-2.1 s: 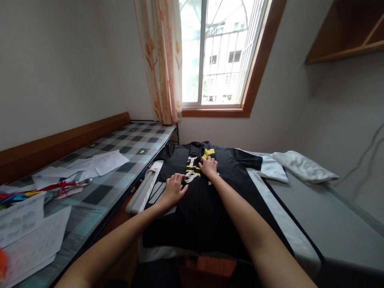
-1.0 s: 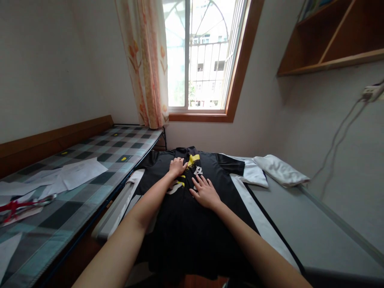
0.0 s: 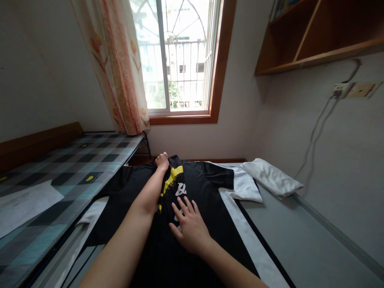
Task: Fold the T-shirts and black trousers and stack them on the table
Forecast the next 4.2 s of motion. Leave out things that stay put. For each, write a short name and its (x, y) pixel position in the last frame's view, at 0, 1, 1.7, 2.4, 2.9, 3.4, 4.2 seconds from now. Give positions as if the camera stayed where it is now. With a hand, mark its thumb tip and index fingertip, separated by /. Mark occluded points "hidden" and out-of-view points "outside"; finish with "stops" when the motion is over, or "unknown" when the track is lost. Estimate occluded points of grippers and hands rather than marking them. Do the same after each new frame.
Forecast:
black T-shirt with yellow and white print: (168, 203) (162, 211) (159, 210) (156, 213) (156, 216) (156, 219) (156, 219)
left hand: (169, 158)/(168, 158) (155, 220)/(158, 205) (151, 200)/(146, 205) (142, 199)/(143, 203) (150, 210)/(147, 199) (145, 228)/(150, 207) (138, 248)/(139, 231)
right hand: (169, 225)/(171, 204) (169, 231)/(161, 226) (155, 212)/(163, 213) (156, 213)/(162, 215) (157, 215)/(163, 217) stops

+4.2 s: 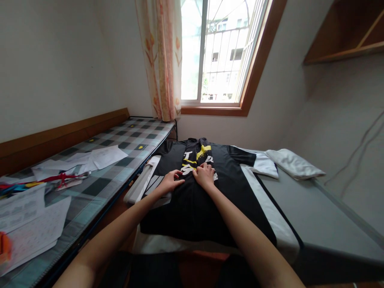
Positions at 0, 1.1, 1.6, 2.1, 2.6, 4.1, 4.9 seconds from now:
black T-shirt with yellow and white print: (193, 171) (198, 177) stops
left hand: (184, 181)/(183, 175) (184, 215)/(198, 204) (184, 203)/(197, 199) (193, 198)/(199, 200) (194, 188)/(196, 191) (167, 210)/(186, 204) (184, 197)/(183, 206)
right hand: (193, 170)/(196, 172) (214, 204)/(206, 198) (228, 235)/(207, 217) (226, 229)/(207, 219) (225, 230)/(207, 219) (217, 204)/(210, 203) (221, 221)/(225, 228)

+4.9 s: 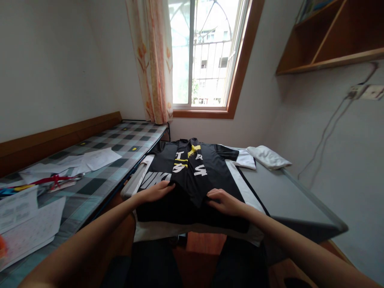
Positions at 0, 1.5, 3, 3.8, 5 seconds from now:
left hand: (176, 185)/(175, 194) (178, 174)/(174, 166) (180, 169)/(179, 162) (178, 170)/(177, 162) (188, 153)/(189, 150)
right hand: (206, 202)/(210, 208) (204, 175)/(208, 163) (205, 168)/(204, 164) (208, 170)/(208, 166) (201, 160)/(200, 156)

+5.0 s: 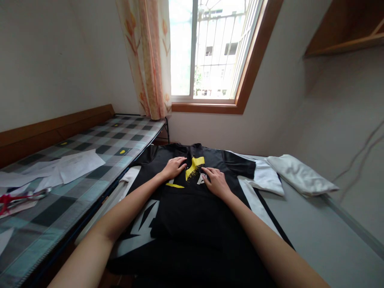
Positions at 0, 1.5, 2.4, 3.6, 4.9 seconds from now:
black T-shirt with yellow and white print: (189, 189) (190, 188) (187, 189) (186, 193) (187, 199)
left hand: (186, 165)/(187, 160) (193, 147)/(192, 148) (179, 150)/(178, 143) (171, 174)/(174, 173) (171, 186)/(168, 185)
right hand: (202, 176)/(201, 169) (204, 177)/(202, 173) (201, 153)/(203, 147) (209, 177)/(200, 175) (211, 189)/(204, 190)

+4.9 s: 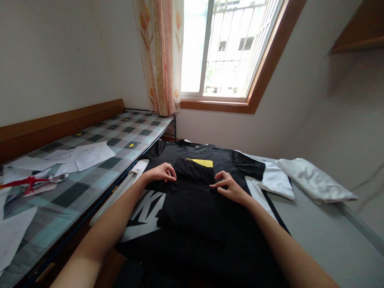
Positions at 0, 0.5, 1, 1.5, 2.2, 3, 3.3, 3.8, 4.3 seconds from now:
black T-shirt with yellow and white print: (193, 194) (193, 195) (191, 192) (192, 193) (199, 167) (200, 175) stops
left hand: (178, 181)/(175, 180) (190, 177)/(191, 163) (190, 176)/(190, 165) (190, 163)/(189, 156) (191, 144)/(192, 140) (180, 174)/(185, 174) (178, 176)/(185, 177) (184, 172)/(186, 171) (199, 173)/(201, 163)
right hand: (217, 187)/(210, 187) (191, 168)/(191, 159) (195, 167)/(196, 160) (203, 163)/(203, 156) (212, 144)/(212, 141) (212, 189)/(211, 187) (212, 193)/(211, 191) (210, 190)/(210, 192) (188, 162)/(192, 156)

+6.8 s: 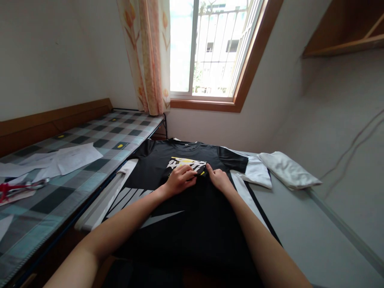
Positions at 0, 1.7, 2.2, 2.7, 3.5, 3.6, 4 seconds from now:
black T-shirt with yellow and white print: (188, 169) (304, 142) (294, 165) stops
left hand: (196, 178)/(198, 177) (193, 180)/(193, 183) (193, 180)/(193, 184) (194, 181)/(194, 185) (188, 174)/(187, 164) (187, 173)/(184, 163) (189, 175)/(184, 163)
right hand: (206, 164)/(208, 179) (312, 151)/(309, 146) (303, 172)/(306, 167) (308, 175)/(309, 173) (215, 168)/(215, 159) (209, 170)/(211, 161) (208, 171)/(211, 162)

